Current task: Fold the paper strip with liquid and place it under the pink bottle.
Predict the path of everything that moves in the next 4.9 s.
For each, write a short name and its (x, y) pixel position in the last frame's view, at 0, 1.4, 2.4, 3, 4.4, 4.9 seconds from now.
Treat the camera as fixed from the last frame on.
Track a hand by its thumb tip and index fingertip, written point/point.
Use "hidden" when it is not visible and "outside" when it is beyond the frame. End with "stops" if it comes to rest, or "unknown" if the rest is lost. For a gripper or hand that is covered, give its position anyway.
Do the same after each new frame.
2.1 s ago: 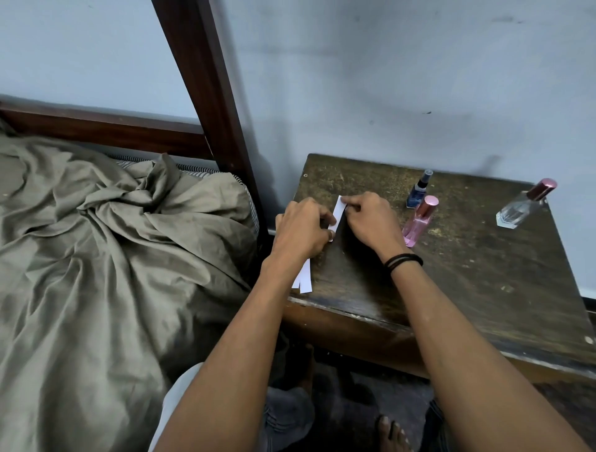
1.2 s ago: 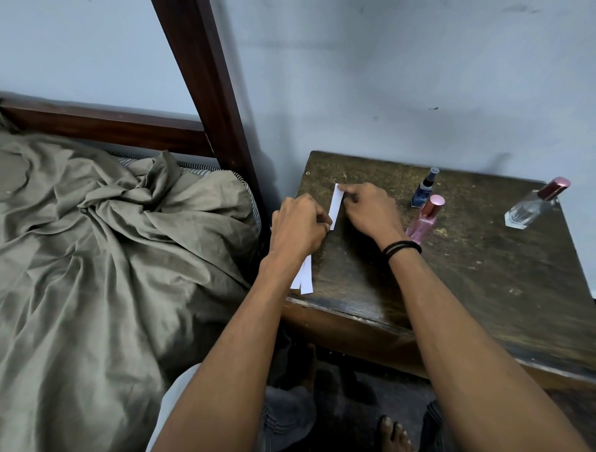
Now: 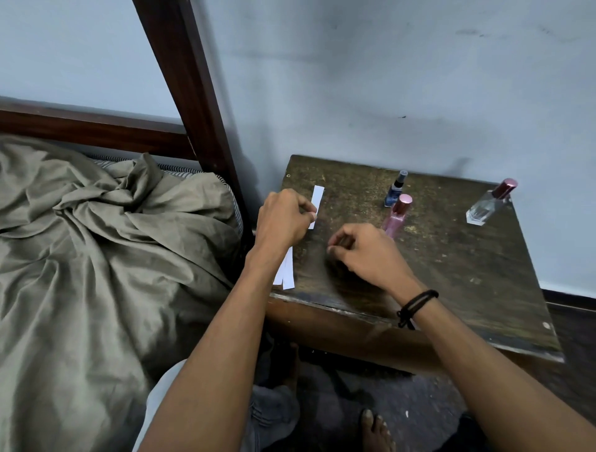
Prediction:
pink perfume bottle: (396, 217) (384, 218) (329, 175) (321, 173) stops
left hand: (312, 213)/(315, 212) (359, 230)/(366, 215) (299, 215)/(313, 203) (297, 212)/(313, 201) (301, 209)/(312, 203) (307, 213)/(310, 202)
right hand: (329, 248)/(330, 249) (376, 232)/(378, 230) (327, 189)/(334, 188) (321, 186)/(327, 181) (323, 192)/(327, 178) (325, 197)/(329, 178)

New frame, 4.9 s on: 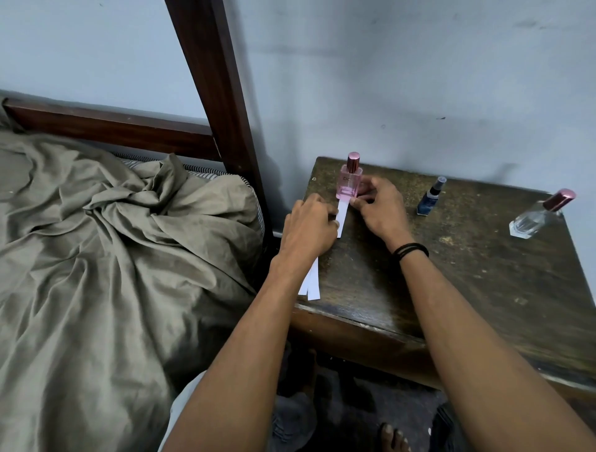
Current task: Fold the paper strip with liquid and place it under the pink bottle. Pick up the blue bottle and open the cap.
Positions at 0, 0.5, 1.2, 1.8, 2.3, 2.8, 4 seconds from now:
white paper strip: (304, 284) (304, 284) (304, 284) (292, 269) (371, 266) (417, 255) (429, 262)
left hand: (334, 219)/(336, 208) (332, 211)/(337, 207) (288, 226)/(302, 219) (301, 225)/(307, 225) (358, 229)/(359, 217) (377, 224)/(385, 217) (401, 231)/(392, 240)
right hand: (353, 202)/(357, 183) (375, 206)/(370, 204) (306, 250)/(314, 230) (314, 238)/(317, 236) (363, 230)/(363, 222) (394, 245)/(399, 224) (434, 237)/(448, 234)

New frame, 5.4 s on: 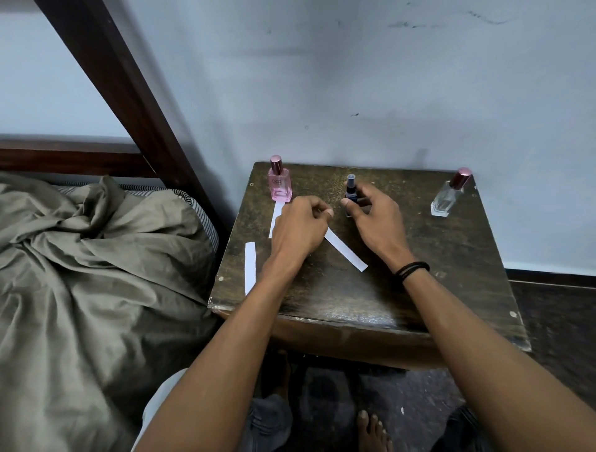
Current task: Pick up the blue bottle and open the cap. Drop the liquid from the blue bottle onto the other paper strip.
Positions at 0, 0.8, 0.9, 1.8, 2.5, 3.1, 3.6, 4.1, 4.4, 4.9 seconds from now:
small blue spray bottle: (351, 197) (345, 218) (345, 218) (348, 219) (357, 219) (370, 221) (387, 221) (399, 216) (394, 217) (396, 220)
small clear bottle cap: (351, 180) (331, 202) (331, 202) (330, 204) (304, 225) hidden hidden hidden hidden (308, 242)
left hand: (329, 208)/(330, 211) (331, 200)/(331, 194) (332, 200)/(332, 195) (328, 203)/(334, 200) (306, 223)/(309, 216) (317, 239)/(313, 226) (322, 228)/(318, 221) (325, 231)/(334, 228) (326, 230)/(331, 219) (326, 223)/(326, 216)
right hand: (343, 202)/(345, 190) (333, 221)/(334, 201) (334, 221)/(334, 202) (336, 224)/(336, 212) (355, 211)/(347, 190) (364, 208)/(352, 187) (381, 203)/(365, 187) (394, 202)/(375, 181) (389, 203)/(369, 186) (387, 204)/(373, 192)

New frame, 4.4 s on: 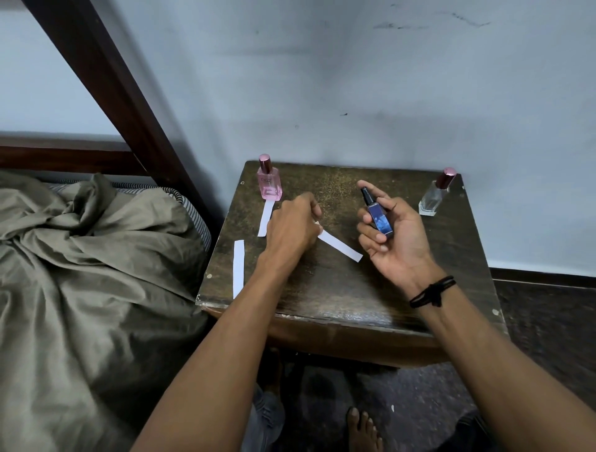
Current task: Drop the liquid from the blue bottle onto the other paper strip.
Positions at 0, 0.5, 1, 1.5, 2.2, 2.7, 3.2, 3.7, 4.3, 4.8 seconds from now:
white paper strip: (339, 245) (333, 240) (329, 245) (324, 232) (325, 233) (327, 234) (326, 233) (323, 234) (318, 236) (318, 236)
small blue spray bottle: (379, 216) (381, 218) (355, 221) (338, 236) (340, 238) (343, 241) (343, 242) (341, 244) (343, 251) (340, 254)
left hand: (314, 228)/(319, 218) (314, 222)/(314, 215) (316, 219)/(318, 215) (316, 222)/(316, 217) (317, 224)/(317, 220) (318, 224)/(318, 220) (317, 223)/(316, 218) (312, 221)/(311, 216) (303, 220)/(302, 216) (305, 221)/(304, 216)
right hand: (375, 202)/(355, 185) (373, 203)/(360, 191) (351, 217)/(340, 210) (333, 233)/(326, 225) (333, 235)/(329, 226) (333, 238)/(333, 231) (334, 239)/(333, 232) (332, 240)/(332, 234) (335, 246)/(330, 239) (330, 250)/(330, 245)

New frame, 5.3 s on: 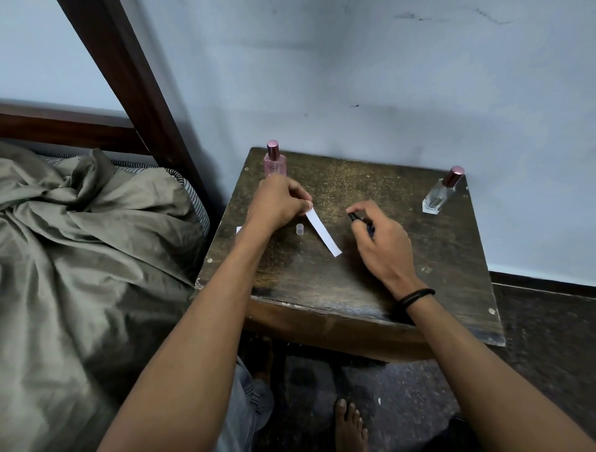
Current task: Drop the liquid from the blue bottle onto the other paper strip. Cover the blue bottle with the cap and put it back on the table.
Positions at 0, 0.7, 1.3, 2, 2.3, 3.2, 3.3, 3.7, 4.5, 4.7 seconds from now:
white paper strip: (323, 232) (328, 225) (323, 240) (330, 250) stops
small blue spray bottle: (367, 226) (365, 226) (365, 227) (362, 228) (362, 227) (361, 227) (361, 227) (359, 231) (353, 229) (353, 229)
small clear bottle cap: (300, 229) (300, 229) (300, 229) hidden hidden (316, 222) (324, 221) (332, 217) stops
left hand: (309, 207)/(311, 202) (321, 190)/(323, 187) (315, 211)/(317, 210) (324, 225)/(326, 223) (325, 218)/(325, 216) (315, 226)/(317, 219) (323, 225)/(324, 217) (327, 221)/(329, 213) stops
right hand: (359, 221)/(350, 213) (356, 221)/(348, 213) (355, 220)/(347, 213) (353, 222)/(347, 213) (353, 222)/(346, 212) (349, 224)/(350, 217) (350, 224)/(351, 218) (346, 225)/(348, 220) (336, 230)/(345, 221) (335, 231)/(344, 222)

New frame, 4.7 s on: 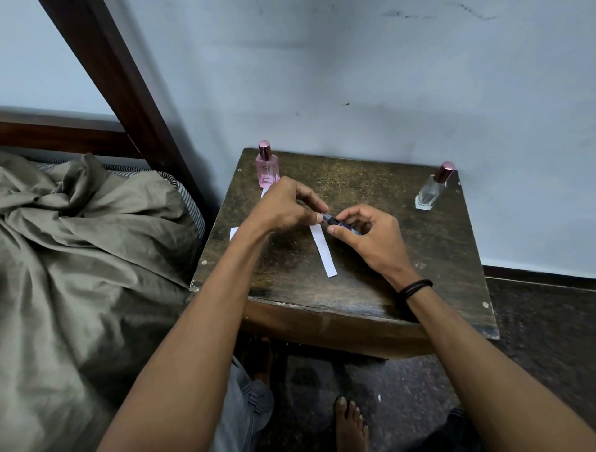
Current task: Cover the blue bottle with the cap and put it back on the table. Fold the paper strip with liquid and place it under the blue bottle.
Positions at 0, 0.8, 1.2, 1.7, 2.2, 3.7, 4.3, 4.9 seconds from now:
white paper strip: (323, 249) (323, 249) (323, 249) (323, 249) (323, 248) (331, 204) (331, 209) (337, 211)
small blue spray bottle: (346, 227) (350, 229) (330, 212) (281, 211) (285, 218) stops
small clear bottle cap: (327, 218) (330, 220) (314, 199) (277, 189) (284, 200) stops
left hand: (318, 220)/(322, 211) (321, 223)/(325, 212) (315, 205)/(314, 195) (282, 199)/(283, 185) (290, 211)/(291, 197) (325, 229)/(318, 231) (324, 230)/(317, 234) (329, 229)/(323, 234)
right hand: (329, 229)/(338, 220) (331, 230)/(337, 222) (313, 217)/(324, 205) (316, 219)/(312, 213) (318, 228)/(317, 222) (338, 183)/(337, 178) (339, 190)/(336, 186) (347, 189)/(344, 188)

